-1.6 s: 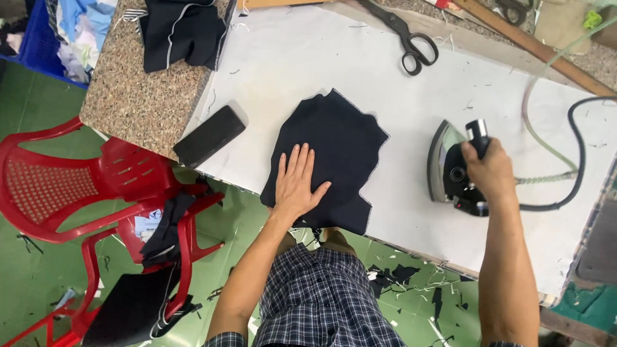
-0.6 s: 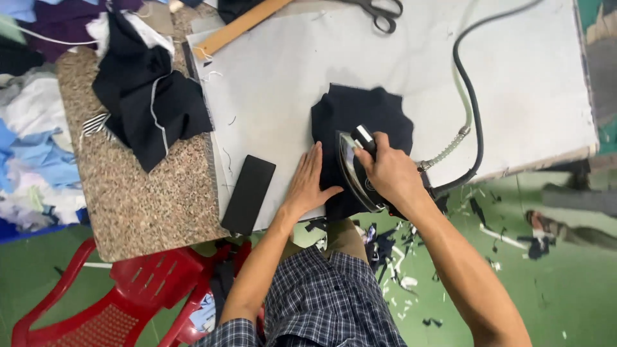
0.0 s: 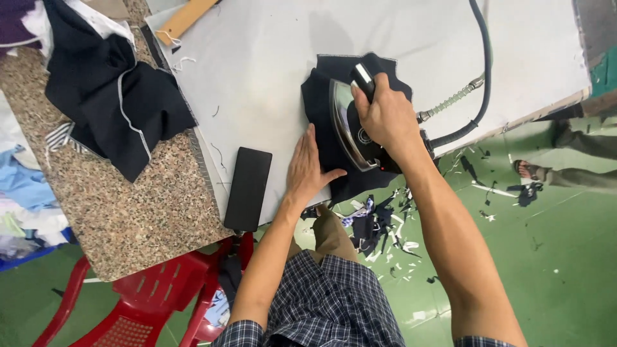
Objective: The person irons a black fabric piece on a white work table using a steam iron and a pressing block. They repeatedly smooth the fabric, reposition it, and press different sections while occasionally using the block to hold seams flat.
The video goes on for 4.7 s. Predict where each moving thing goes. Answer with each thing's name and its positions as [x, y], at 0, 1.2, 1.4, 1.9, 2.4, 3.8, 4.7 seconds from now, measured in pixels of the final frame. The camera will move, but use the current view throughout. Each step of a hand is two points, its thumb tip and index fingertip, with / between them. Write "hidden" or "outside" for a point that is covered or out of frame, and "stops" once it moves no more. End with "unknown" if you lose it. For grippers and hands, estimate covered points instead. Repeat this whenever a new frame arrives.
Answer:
steam iron: [362, 125] [379, 95] [383, 94] [359, 102] [336, 106] [408, 81] [409, 79]
left hand: [349, 175]/[312, 129] [356, 172]/[300, 149] [393, 151]/[351, 155] [409, 145]/[347, 160] [407, 143]/[351, 161] [408, 146]/[348, 161] [269, 179]/[242, 165]
right hand: [356, 91]/[374, 90] [359, 95]/[353, 73] [367, 101]/[351, 80] [344, 113]/[336, 88] [303, 127]/[302, 99] [388, 89]/[386, 68] [395, 50]/[406, 41]

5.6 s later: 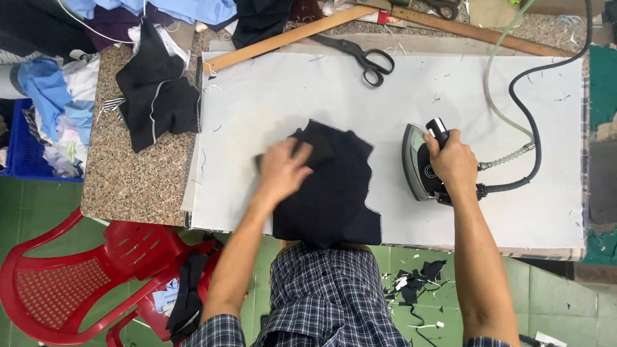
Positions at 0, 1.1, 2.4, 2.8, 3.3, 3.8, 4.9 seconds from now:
steam iron: [431, 166] [431, 164] [433, 161] [423, 177] [325, 193] [320, 157] [334, 203]
black fabric piece with pocket flap: [326, 185] [306, 185] [298, 180] stops
dark rectangular pressing block: [297, 157] [214, 160] stops
left hand: [308, 171]/[308, 148] [254, 152]/[255, 158] [403, 232]/[391, 202] [324, 229]/[308, 204] [303, 201]/[281, 174] stops
right hand: [428, 135]/[448, 144] [428, 133]/[450, 142] [435, 133]/[444, 131] [417, 152]/[432, 139] [314, 172]/[335, 165] [310, 138]/[333, 140] [322, 179]/[344, 177]

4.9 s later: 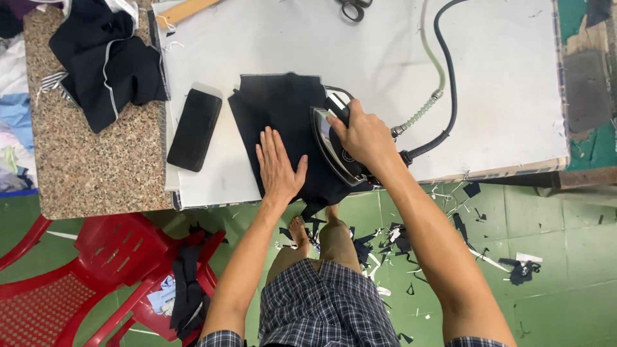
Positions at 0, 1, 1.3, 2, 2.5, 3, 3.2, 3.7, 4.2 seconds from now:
steam iron: [345, 145] [333, 105] [330, 105] [333, 109] [336, 101] [381, 118] [420, 124] [478, 90] [481, 88]
dark rectangular pressing block: [194, 129] [194, 129] [194, 129] [203, 174] [231, 231] [295, 141] [330, 127] [334, 126] [191, 158]
left hand: [306, 156]/[276, 131] [298, 154]/[277, 132] [214, 130]/[180, 117] [215, 183]/[193, 182] [222, 244]/[239, 211] [312, 153]/[296, 129] [348, 141]/[338, 117] [350, 136]/[338, 112] [211, 156]/[185, 144]
right hand: [330, 119]/[351, 116] [317, 71]/[330, 63] [312, 76]/[329, 68] [311, 87]/[328, 75] [314, 75]/[327, 71] [372, 95]/[382, 90] [413, 94]/[422, 92] [489, 72]/[509, 57] [427, 106]/[444, 74]

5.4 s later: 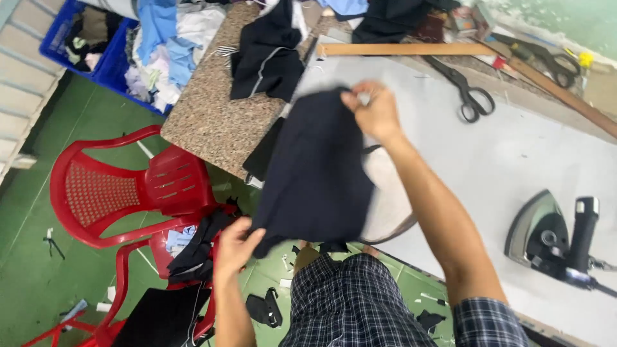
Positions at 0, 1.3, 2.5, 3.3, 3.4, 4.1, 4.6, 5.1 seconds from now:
steam iron: [551, 237] [551, 237] [542, 236] [358, 181] [356, 175] [362, 192] [360, 193] [398, 212]
black fabric piece with pocket flap: [314, 172] [388, 177] [390, 171] stops
dark rectangular pressing block: [264, 151] [264, 151] [264, 151] [264, 151] [264, 151] [264, 151] [272, 151] [256, 203]
left hand: [268, 232]/[261, 229] [326, 209]/[316, 190] [319, 208]/[300, 198] [286, 154]/[272, 138] [282, 153]/[272, 139] [281, 154]/[272, 142] [279, 163]/[269, 149] [247, 197]/[259, 189]
right hand: [347, 98]/[353, 95] [399, 240]/[411, 229] [553, 218]/[556, 219] [343, 164]/[361, 160] [343, 155]/[361, 154] [349, 169]/[369, 172] [348, 174]/[367, 172] [382, 208]/[395, 199]

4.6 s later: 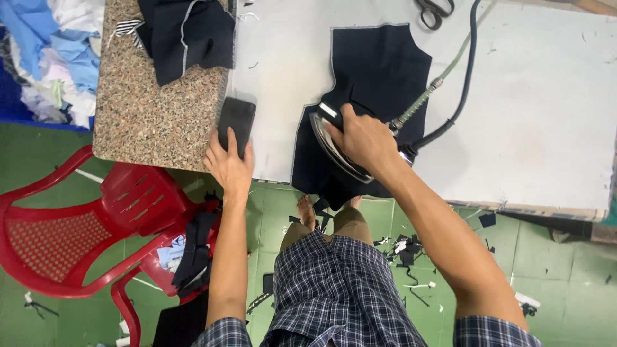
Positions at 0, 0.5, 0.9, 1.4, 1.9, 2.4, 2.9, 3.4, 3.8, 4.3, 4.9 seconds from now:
steam iron: [349, 145] [395, 149] [436, 159] [488, 147] [489, 140] [493, 135] [493, 135] [493, 135] [487, 140] [470, 160] [363, 121]
black fabric piece with pocket flap: [366, 108] [366, 108] [366, 108] [366, 108] [366, 108] [366, 108] [361, 118] [356, 126] stops
dark rectangular pressing block: [234, 131] [240, 195] [288, 167] [389, 152] [250, 117] stops
left hand: [247, 142]/[229, 130] [228, 192]/[237, 179] [290, 159]/[277, 154] [389, 170]/[407, 153] [265, 129]/[260, 107] [303, 149]/[288, 136] [290, 169]/[280, 174] [327, 170]/[308, 144] [401, 157]/[387, 125] [296, 161]/[274, 142] [262, 119]/[242, 100]
right hand: [329, 128]/[348, 119] [376, 153]/[386, 138] [423, 165]/[429, 150] [493, 121]/[507, 126] [501, 106]/[515, 120] [430, 149]/[444, 142] [389, 192]/[387, 193] [472, 163]/[477, 156] [497, 112]/[507, 115] [467, 152]/[478, 140] [348, 114]/[359, 99]

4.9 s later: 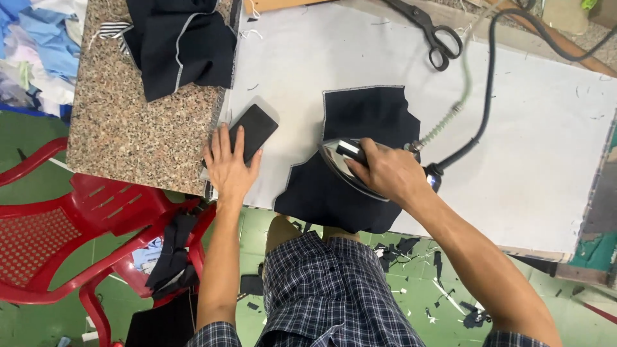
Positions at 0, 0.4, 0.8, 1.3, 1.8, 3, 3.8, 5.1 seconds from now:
steam iron: [366, 170] [374, 167] [398, 149] [382, 127] [374, 129] [438, 146] [553, 214] [573, 168]
black fabric piece with pocket flap: [352, 159] [352, 159] [352, 159] [352, 159] [352, 159] [352, 159] [352, 159] [374, 173]
dark rectangular pressing block: [245, 139] [259, 176] [353, 205] [355, 197] [359, 197] [370, 199] [506, 125] [535, 102]
left hand: [261, 148]/[241, 127] [272, 186]/[250, 170] [362, 219]/[347, 200] [365, 211]/[353, 194] [365, 211]/[356, 194] [367, 213]/[359, 196] [484, 141]/[503, 123] [413, 115]/[408, 110]
right hand: [353, 163]/[365, 147] [351, 165]/[362, 148] [382, 149]/[389, 133] [369, 130]/[375, 111] [351, 128]/[367, 106] [422, 142]/[431, 130] [550, 205]/[561, 202] [463, 176]/[470, 168]

